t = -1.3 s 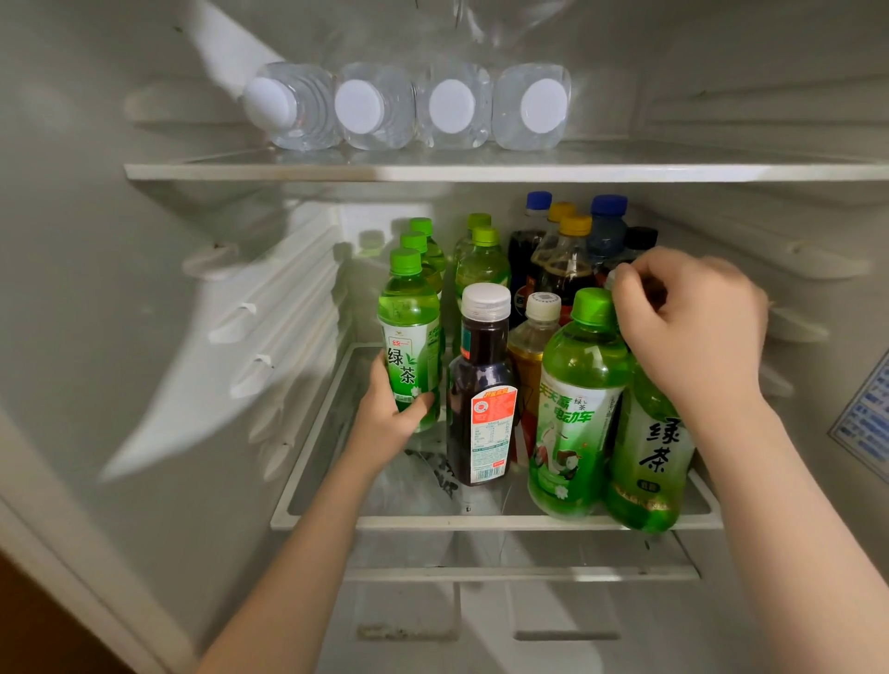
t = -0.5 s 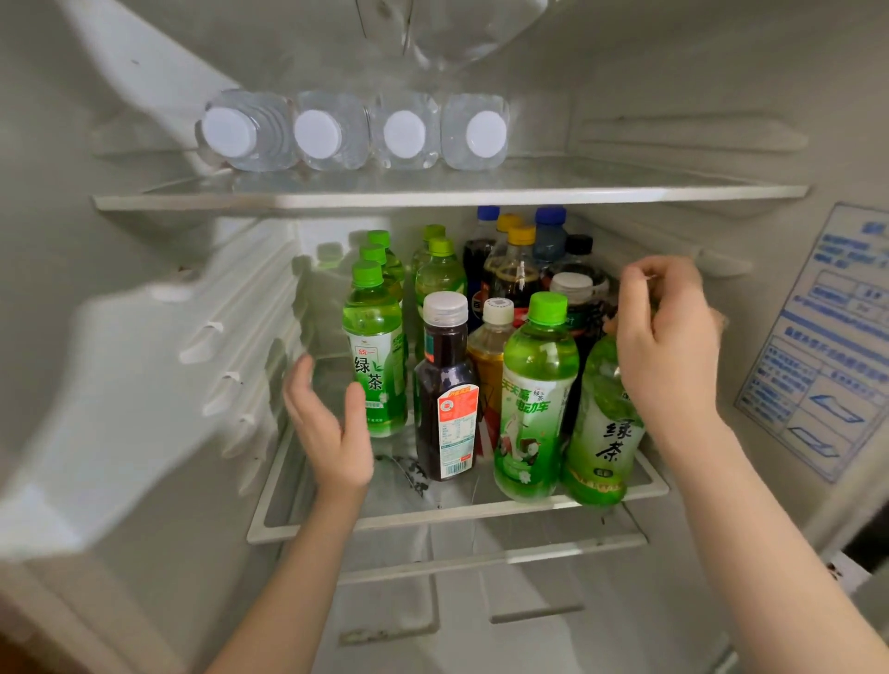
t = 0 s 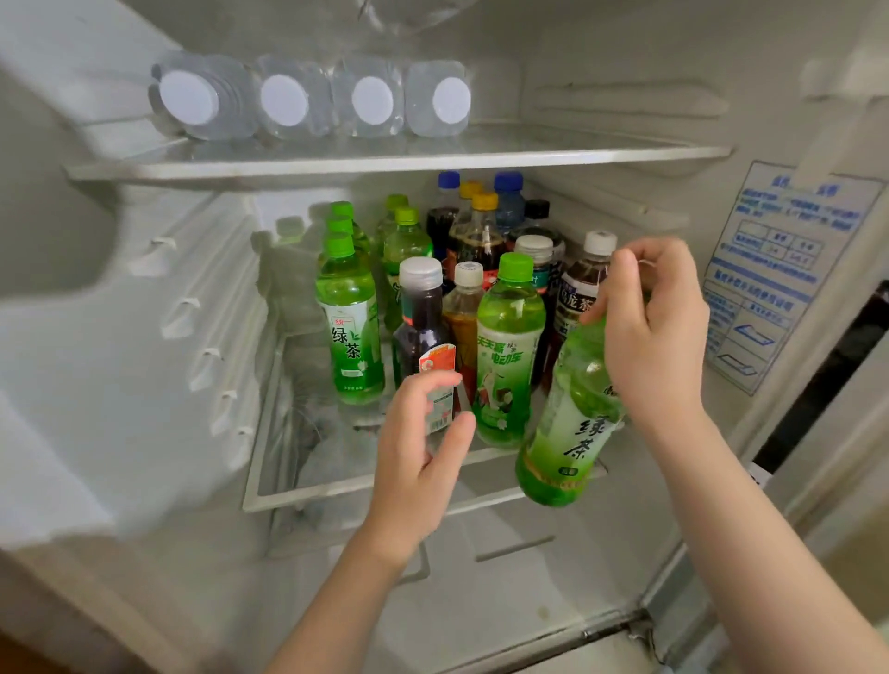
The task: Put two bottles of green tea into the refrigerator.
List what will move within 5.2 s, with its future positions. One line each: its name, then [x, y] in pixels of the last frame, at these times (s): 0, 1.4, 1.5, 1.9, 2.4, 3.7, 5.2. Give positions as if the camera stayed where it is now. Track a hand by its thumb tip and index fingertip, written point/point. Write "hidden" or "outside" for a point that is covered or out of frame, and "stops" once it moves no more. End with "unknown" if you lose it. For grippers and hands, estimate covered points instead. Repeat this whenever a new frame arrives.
green tea bottle with green cap and white-green label: [507, 354] [466, 380] [410, 384] [311, 375] [332, 364] [363, 357] [360, 357]
green tea bottle with lime cap: [574, 411] [553, 356] [548, 357] [549, 358] [548, 360] stops
left hand: [466, 413]/[465, 374] [487, 412]/[432, 347] [437, 414]/[368, 357] [331, 400]/[269, 363] [379, 393]/[296, 365] [387, 406]/[338, 367] [393, 388]/[373, 355]
right hand: [620, 254]/[612, 260] [551, 224]/[552, 224] [541, 225]/[542, 225] [558, 229]/[558, 229] [562, 244]/[555, 238] [547, 266]/[551, 238] [416, 308]/[409, 265]

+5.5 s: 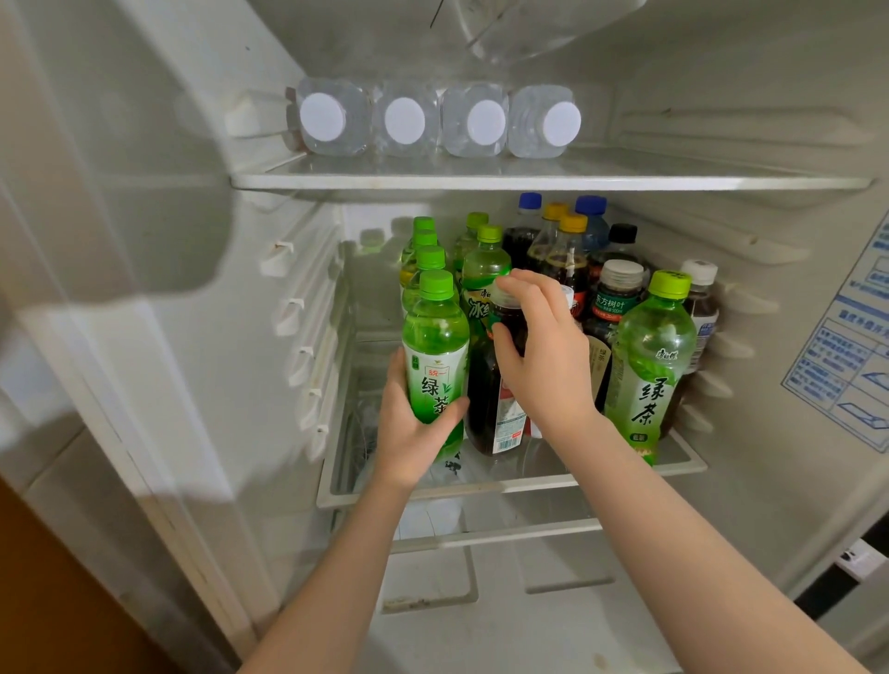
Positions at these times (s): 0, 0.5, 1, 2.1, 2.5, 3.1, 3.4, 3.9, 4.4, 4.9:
dark tea bottle with white cap and teal neck band: [495, 375] [502, 370] [496, 365] [495, 349] [498, 340] [501, 339] stops
right hand: [500, 325]/[498, 282] [491, 317]/[490, 267] [475, 304]/[507, 272] [471, 289]/[512, 280] [475, 281]/[513, 272] [494, 264]/[501, 250] [491, 262]/[501, 254] [494, 261]/[503, 241] [517, 266]/[537, 240] [564, 311]/[550, 281]

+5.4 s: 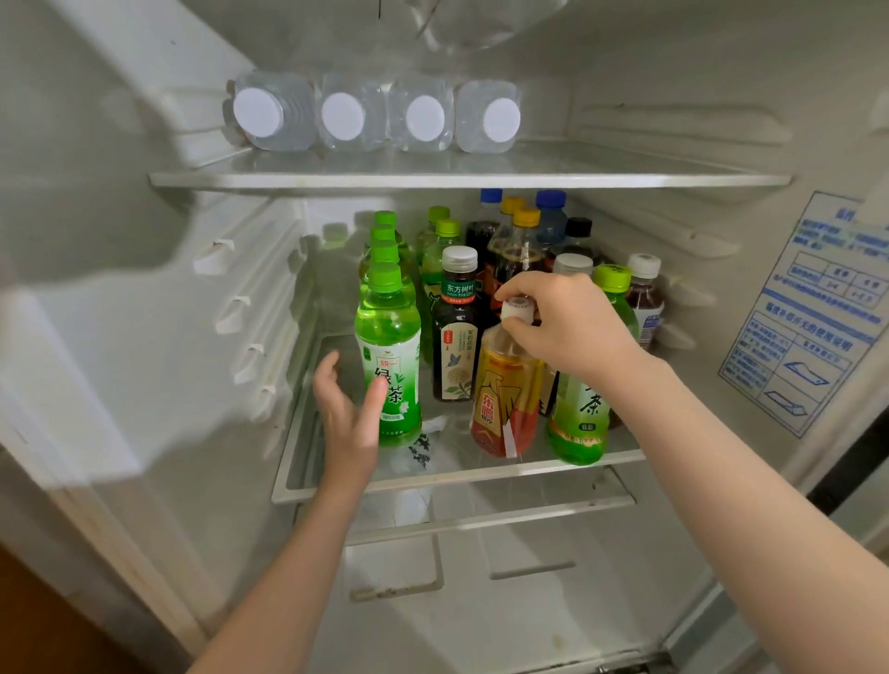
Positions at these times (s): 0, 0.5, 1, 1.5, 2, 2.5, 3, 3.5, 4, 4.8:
green tea bottle with lime cap: [585, 393] [585, 393] [595, 371] [604, 373] [594, 374] [499, 366] [497, 360] [497, 360] [497, 360] [503, 352]
yellow and red energy drink bottle: [508, 384] [512, 380] [512, 380] [495, 387] [444, 424] [340, 425] [332, 399] [327, 395] [327, 392] [358, 392]
dark tea bottle with white cap and teal neck band: [569, 270] [569, 270] [569, 270] [569, 270] [569, 270] [569, 270] [553, 350] [549, 359] [583, 394] [645, 406]
left hand: [385, 378]/[340, 352] [384, 374]/[346, 346] [513, 387]/[469, 333] [531, 420]/[474, 371] [487, 445]/[405, 401] [390, 438]/[292, 405] [382, 424]/[294, 379] [376, 420]/[299, 375] [378, 424]/[292, 379] [515, 412]/[472, 357]
right hand: [512, 310]/[493, 283] [583, 309]/[593, 274] [596, 303]/[612, 264] [609, 313]/[620, 274] [599, 303]/[608, 270] [497, 291]/[505, 260] [563, 263]/[578, 238] [558, 307]/[565, 273] [597, 318]/[604, 286] [705, 357]/[718, 326]

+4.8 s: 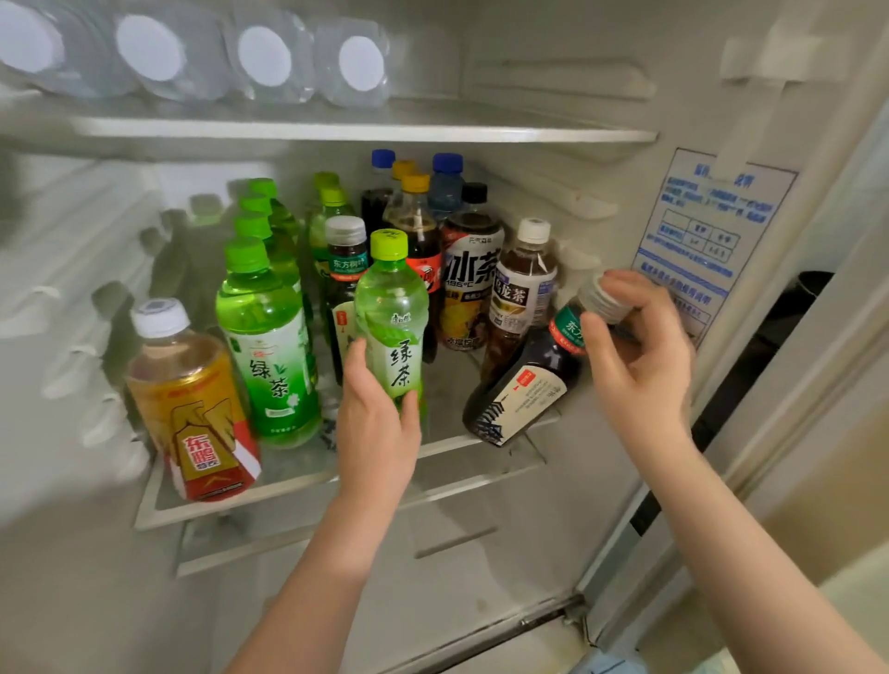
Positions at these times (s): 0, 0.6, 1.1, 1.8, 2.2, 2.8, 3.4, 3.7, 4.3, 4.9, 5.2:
green tea bottle with lime cap: [393, 331] [457, 303] [492, 314] [492, 314] [492, 314] [492, 294] [498, 282] [496, 283] stops
dark tea bottle with white cap and teal neck band: [536, 374] [577, 373] [595, 374] [593, 381] [592, 384] [587, 382] [597, 383] [600, 391] [601, 391] [596, 395] [598, 399]
Suntory oolong tea bottle: [520, 303] [520, 303] [547, 299] [540, 316] [548, 308] [548, 308] [548, 308] [548, 308] [548, 308] [537, 312] [530, 320]
left hand: [416, 392]/[364, 338] [470, 343]/[417, 298] [540, 233]/[525, 201] [568, 244]/[540, 232] [496, 221]/[495, 176] [483, 286]/[460, 233] [488, 307]/[464, 246] [488, 328]/[463, 268] [497, 352]/[485, 327] [529, 380]/[501, 335] [525, 388]/[494, 340]
right hand: [587, 320]/[598, 288] [578, 345]/[595, 309] [582, 355]/[603, 315] [595, 369]/[611, 329] [596, 370]/[616, 331] [598, 375]/[621, 333] [621, 357]/[647, 320] [619, 367]/[638, 332] [614, 365]/[632, 330] stops

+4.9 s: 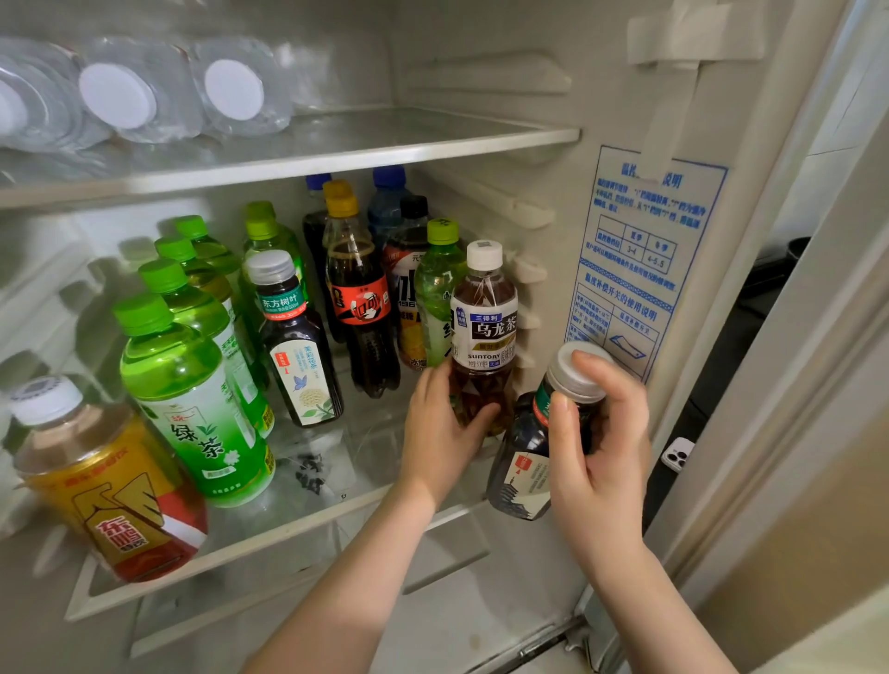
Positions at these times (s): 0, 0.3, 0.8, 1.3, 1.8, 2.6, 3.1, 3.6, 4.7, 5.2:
yellow and red energy drink bottle: [111, 484] [111, 484] [111, 484] [111, 484] [16, 495] [67, 489] [78, 479] [81, 483] [371, 451] [375, 429]
dark tea bottle with white cap and teal neck band: [536, 439] [537, 444] [529, 445] [521, 447] [365, 422] [324, 391] [312, 388] [310, 388] [300, 393] [300, 393]
Suntory oolong tea bottle: [483, 336] [479, 345] [473, 346] [465, 341] stops
left hand: [494, 402]/[461, 356] [490, 412]/[454, 362] [491, 416]/[453, 371] [424, 407]/[413, 387] [132, 477]/[53, 466] [153, 484]/[51, 460] [153, 485]/[63, 467] [148, 486]/[58, 466] [426, 480]/[342, 404] [312, 473]/[265, 429]
right hand: [564, 397]/[578, 358] [565, 400]/[579, 361] [557, 395]/[571, 356] [546, 385]/[557, 349] [367, 339]/[359, 298] [312, 464]/[347, 391] [309, 456]/[338, 384] [304, 459]/[337, 384] [388, 406]/[418, 401] [379, 353]/[406, 360]

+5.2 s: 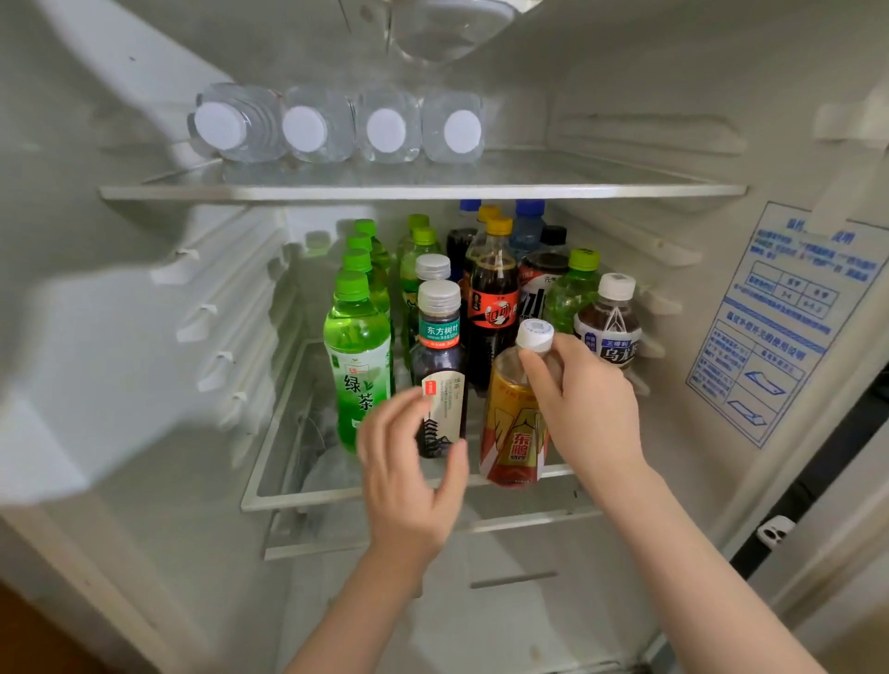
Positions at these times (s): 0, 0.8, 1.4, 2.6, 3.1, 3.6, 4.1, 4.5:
yellow and red energy drink bottle: [517, 409] [514, 378] stops
Suntory oolong tea bottle: [608, 333] [608, 333] [608, 333] [598, 360] [597, 363] [594, 360] stops
left hand: [456, 434]/[426, 390] [384, 417]/[362, 376] [384, 419]/[363, 379] [382, 405]/[370, 382] [384, 409]/[368, 385] [381, 426]/[366, 392] [382, 428]/[365, 399] [383, 429]/[365, 399]
right hand: [526, 348]/[541, 360] [485, 410]/[545, 357] [485, 405]/[540, 364] [553, 419]/[606, 380] [558, 424]/[611, 391] [552, 422]/[606, 391] [554, 423]/[602, 393] [533, 411]/[579, 381]

